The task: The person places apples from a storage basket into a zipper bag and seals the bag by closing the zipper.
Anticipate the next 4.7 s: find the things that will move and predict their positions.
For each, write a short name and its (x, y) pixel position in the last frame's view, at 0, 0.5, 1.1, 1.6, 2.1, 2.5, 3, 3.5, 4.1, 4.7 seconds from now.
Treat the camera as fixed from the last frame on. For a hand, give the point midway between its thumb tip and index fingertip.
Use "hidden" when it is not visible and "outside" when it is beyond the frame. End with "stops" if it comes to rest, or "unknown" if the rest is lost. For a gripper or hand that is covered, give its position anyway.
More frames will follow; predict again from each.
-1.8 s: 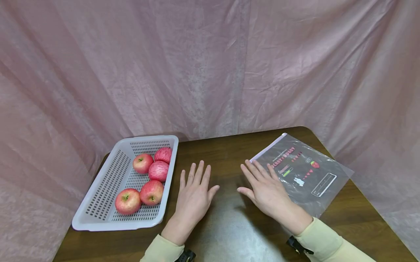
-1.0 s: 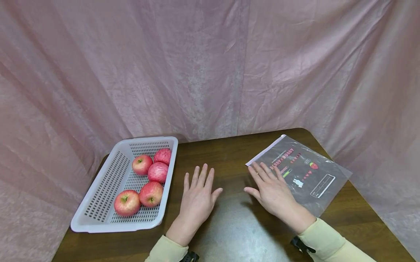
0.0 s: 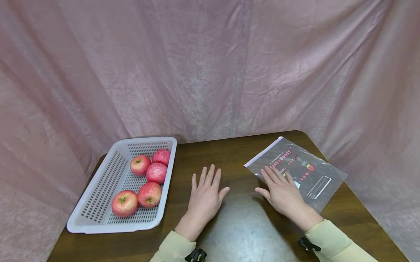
clear printed zipper bag: (296, 175) (296, 175) (294, 174) (287, 174) (280, 172) (277, 172) (274, 171) (270, 169) (264, 167) (263, 172)
right hand: (256, 179) (260, 182) (258, 187) (255, 191) (252, 196) (252, 199) (252, 200) (252, 195) (254, 196) (259, 202)

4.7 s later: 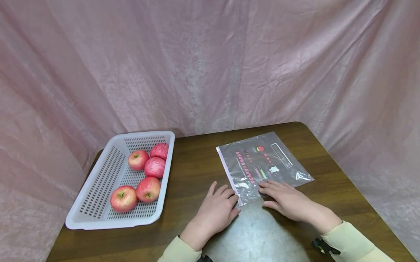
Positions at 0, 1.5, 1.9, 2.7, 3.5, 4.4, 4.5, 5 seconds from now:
clear printed zipper bag: (262, 165) (262, 165) (262, 165) (262, 164) (255, 169) (258, 173) (257, 173) (254, 172)
left hand: (236, 203) (216, 184) (216, 185) (220, 177) (223, 174) (226, 175) (226, 175) (222, 176)
right hand: (258, 196) (234, 185) (235, 186) (239, 184) (236, 189) (230, 185) (230, 185) (234, 179)

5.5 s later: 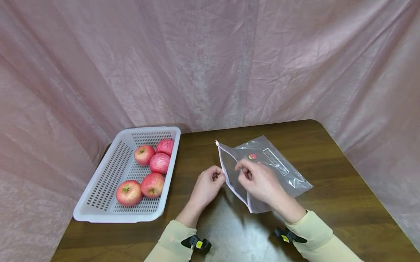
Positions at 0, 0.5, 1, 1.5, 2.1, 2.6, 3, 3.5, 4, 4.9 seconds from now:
clear printed zipper bag: (262, 172) (258, 172) (257, 178) (256, 184) (254, 173) stops
left hand: (222, 176) (220, 178) (215, 176) (209, 173) (207, 169) (210, 167) (211, 165) (212, 159) (209, 160) (179, 161)
right hand: (237, 173) (238, 174) (239, 175) (241, 171) (247, 164) (249, 162) (247, 161) stops

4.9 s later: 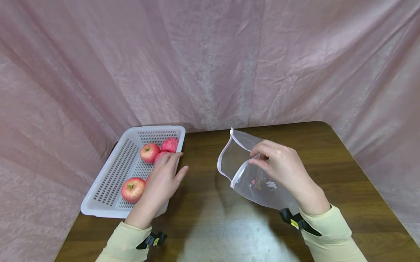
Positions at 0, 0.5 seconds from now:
left hand: (183, 160) (166, 163)

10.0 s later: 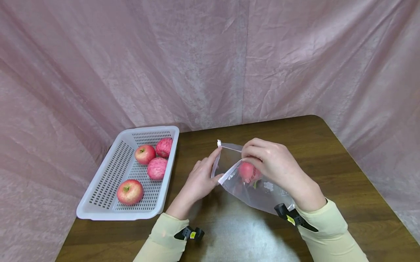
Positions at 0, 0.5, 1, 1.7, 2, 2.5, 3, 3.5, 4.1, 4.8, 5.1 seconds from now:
clear printed zipper bag: (256, 178) (257, 177) (257, 174) (258, 160) (256, 160) (251, 160) (261, 162) (270, 160) stops
red-yellow apple: (249, 172) (252, 170) (251, 169) (269, 162) hidden hidden hidden hidden (286, 152) stops
left hand: (221, 162) (217, 153) (219, 165) (225, 152) (224, 153) (217, 156) (232, 158) (237, 155) (225, 158) (204, 162) (191, 162)
right hand: (242, 159) (243, 159) (247, 154) (261, 138) (258, 144) (246, 145) (254, 146) (256, 145) (245, 150) stops

